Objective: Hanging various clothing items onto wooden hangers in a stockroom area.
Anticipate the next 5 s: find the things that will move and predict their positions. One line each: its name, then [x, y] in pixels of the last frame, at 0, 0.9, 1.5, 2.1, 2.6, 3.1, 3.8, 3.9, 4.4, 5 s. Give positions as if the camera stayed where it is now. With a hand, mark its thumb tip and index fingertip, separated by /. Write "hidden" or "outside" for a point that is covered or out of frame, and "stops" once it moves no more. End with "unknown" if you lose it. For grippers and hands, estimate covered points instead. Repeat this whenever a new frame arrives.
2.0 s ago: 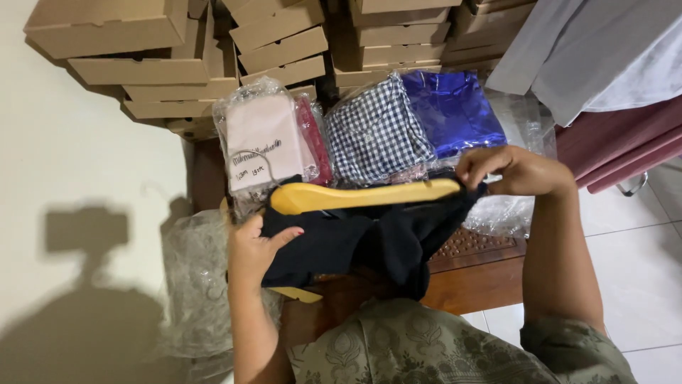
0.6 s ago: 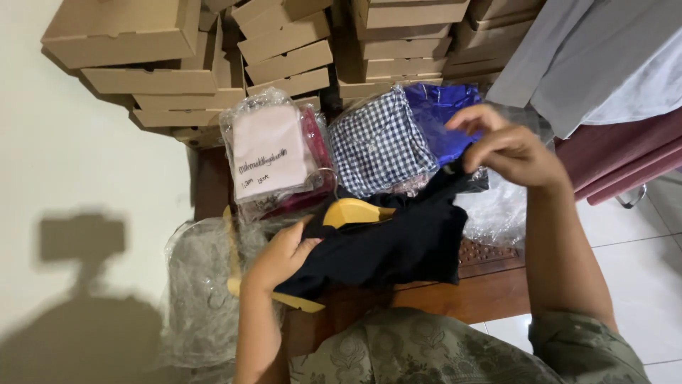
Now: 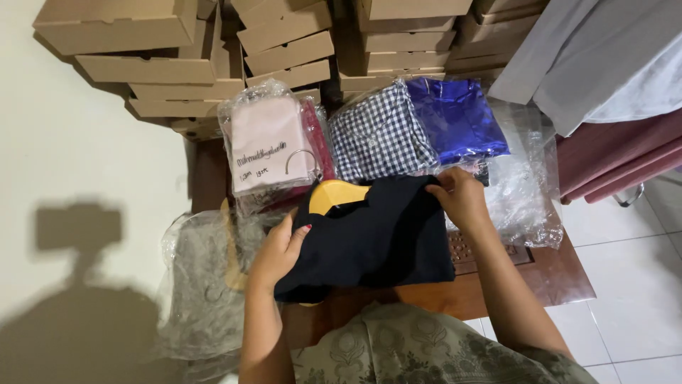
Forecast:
black garment: [373, 240] [380, 206] [387, 230] [396, 231] [376, 220] [371, 223] [371, 206] stops
wooden hanger: [328, 194] [329, 183] [413, 187] [425, 168] [406, 165] [405, 181] stops
left hand: [307, 226]/[304, 208] [320, 220]/[312, 204] [363, 227]/[357, 211] [337, 212]/[332, 210] [369, 234]/[353, 214] [364, 227]/[353, 203] [353, 233]/[347, 215] [356, 234]/[349, 218] [360, 232]/[348, 216] [360, 237]/[354, 221]
right hand: [430, 188]/[441, 177] [364, 221]/[363, 214] [403, 223]/[391, 193] [426, 176]/[418, 179] [403, 169]/[409, 172] [400, 203]/[403, 197] [365, 225]/[364, 218] [366, 226]/[365, 221] [366, 239]/[368, 234] [367, 238]/[367, 228]

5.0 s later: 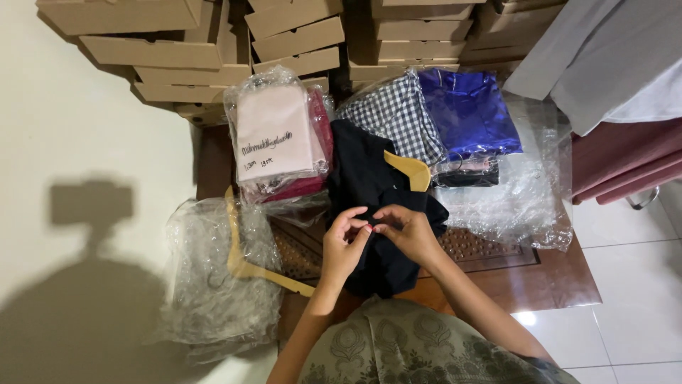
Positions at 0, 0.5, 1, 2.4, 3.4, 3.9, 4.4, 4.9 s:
black garment: [378, 197] [372, 203] [373, 207] [382, 216] [440, 207] [489, 231] [498, 223] [482, 225]
wooden hanger: [417, 172] [417, 172] [417, 172] [418, 172] [530, 207] [578, 245] [571, 230] [573, 240]
left hand: [370, 227]/[364, 209] [368, 225]/[360, 212] [374, 230]/[362, 215] [357, 248]/[350, 239] [392, 238]/[373, 204] [433, 268]/[434, 226] [449, 272]/[447, 222] [443, 263]/[441, 224]
right hand: [377, 227]/[377, 217] [376, 227]/[377, 223] [377, 233]/[373, 224] [409, 187]/[414, 182] [519, 214]/[517, 208] [573, 249]/[568, 251] [538, 234]/[558, 238] [468, 235]/[479, 213]

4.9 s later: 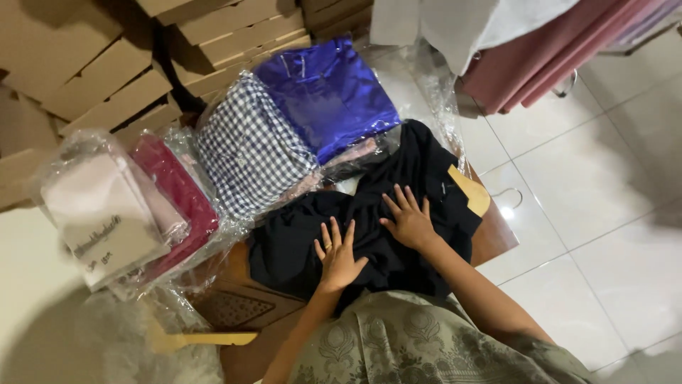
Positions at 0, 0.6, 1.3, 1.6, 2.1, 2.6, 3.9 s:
blue satin garment: [328, 98] [328, 98] [328, 108] [340, 113] [342, 109] [271, 227] [260, 313]
clear plastic bag: [328, 98] [328, 98] [328, 108] [340, 113] [342, 105] [268, 225] [242, 322]
left hand: [367, 259]/[352, 221] [364, 267]/[354, 226] [344, 230]/[337, 206] [349, 220]/[344, 198] [290, 204]/[302, 172] [250, 235]/[272, 209] [197, 292]/[229, 266]
right hand: [381, 222]/[385, 195] [318, 148]/[321, 127] [359, 120]/[380, 118] [374, 133]/[372, 118] [375, 189]/[377, 183] [296, 297]/[300, 282] [148, 253]/[155, 234]

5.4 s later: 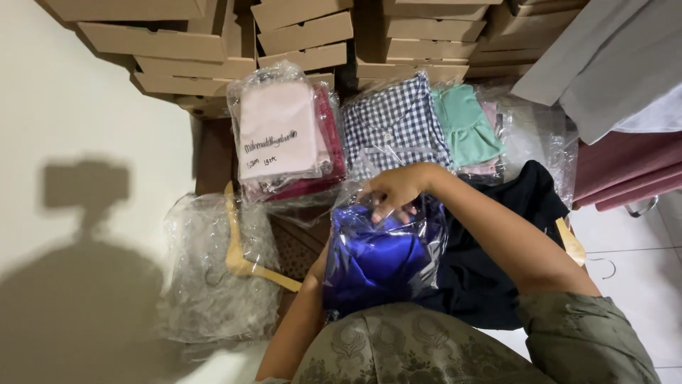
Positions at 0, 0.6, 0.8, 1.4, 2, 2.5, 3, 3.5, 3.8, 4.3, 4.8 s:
blue satin garment: [382, 256] [384, 257] [384, 254] [372, 206] [363, 216] [335, 224] [336, 212] [310, 213] [329, 184] [350, 205] [362, 210]
clear plastic bag: [384, 245] [386, 248] [386, 246] [384, 206] [371, 219] [348, 228] [327, 220] [260, 256] [222, 278] [200, 269] [181, 275]
left hand: [346, 224]/[375, 217] [342, 223]/[376, 233] [339, 217]/[377, 229] [300, 235]/[323, 202] [300, 237]/[315, 228] [280, 246]/[294, 230] [238, 264]/[257, 240] [201, 313]/[196, 309] [177, 362]/[175, 363] [152, 371]/[153, 370] [190, 360]/[189, 362]
right hand: [379, 222]/[361, 205] [398, 249]/[362, 207] [392, 253]/[377, 212] [399, 217]/[373, 215] [423, 185]/[415, 183] [364, 229]/[355, 203] [352, 205]/[347, 198] [329, 213]/[323, 202] [329, 201]/[322, 173] [349, 213]/[335, 189] [360, 218]/[347, 195]

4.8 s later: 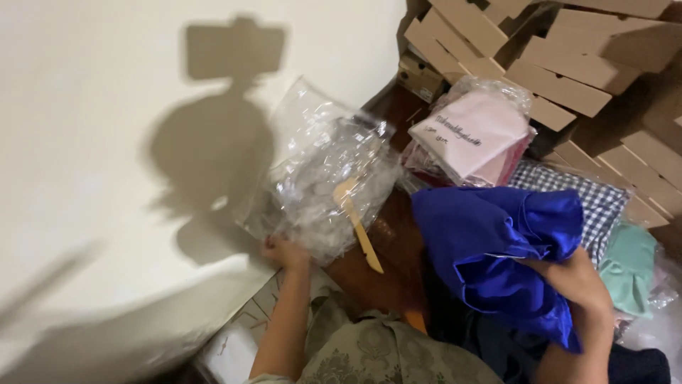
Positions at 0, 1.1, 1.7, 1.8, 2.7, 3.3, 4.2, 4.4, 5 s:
blue satin garment: [501, 254] [450, 245] [459, 245] [464, 248] [471, 267] [463, 256] [463, 256] [463, 256] [496, 276]
clear plastic bag: [320, 176] [333, 183] [331, 192] stops
wooden hanger: [343, 193] [343, 193] [343, 193] [343, 193] [343, 193] [351, 199] [402, 191] [442, 169] [604, 245]
left hand: [275, 234]/[271, 235] [358, 207]/[330, 171] [359, 198]/[346, 169] [374, 212]/[369, 185] [431, 303]/[438, 282] [352, 249]/[362, 225] [337, 217]/[335, 195] [351, 237]/[345, 206] [464, 283]/[470, 263]
right hand: [520, 256]/[524, 231] [468, 258]/[470, 237] [473, 262]/[473, 242] [481, 263]/[481, 248] [492, 270]/[519, 250] [374, 259]/[374, 240] [440, 258]/[436, 238] [471, 257]/[479, 230] [546, 305]/[539, 298]

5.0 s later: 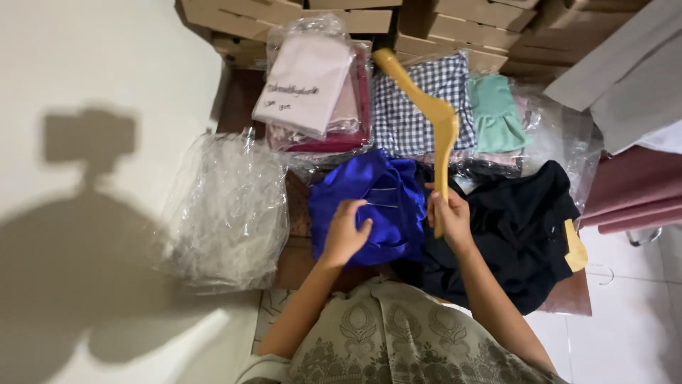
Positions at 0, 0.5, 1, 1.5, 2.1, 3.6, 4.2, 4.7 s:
blue satin garment: [368, 210] [372, 215] [378, 212] [375, 210] [370, 213] [381, 213] [379, 213] [386, 208]
wooden hanger: [444, 117] [457, 119] stops
left hand: [368, 219]/[362, 199] [409, 236]/[396, 203] [372, 214]/[374, 198] [348, 219]/[348, 209] [353, 231]/[353, 223] [367, 229]/[367, 222] [367, 226]/[357, 221] [354, 219]/[345, 219]
right hand: [433, 194]/[428, 190] [447, 181]/[455, 178] [378, 229]/[384, 212] [407, 212]/[414, 198] [358, 229]/[361, 224] [373, 230]/[372, 215] [371, 221]/[370, 216] [399, 189]/[401, 183]

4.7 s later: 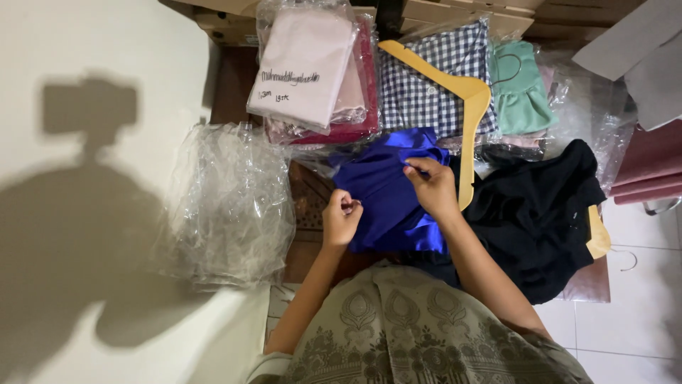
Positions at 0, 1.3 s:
wooden hanger: [475, 93] [519, 128]
left hand: [359, 201]/[349, 201] [382, 168]/[381, 144]
right hand: [407, 169]/[408, 162] [474, 184]/[478, 177]

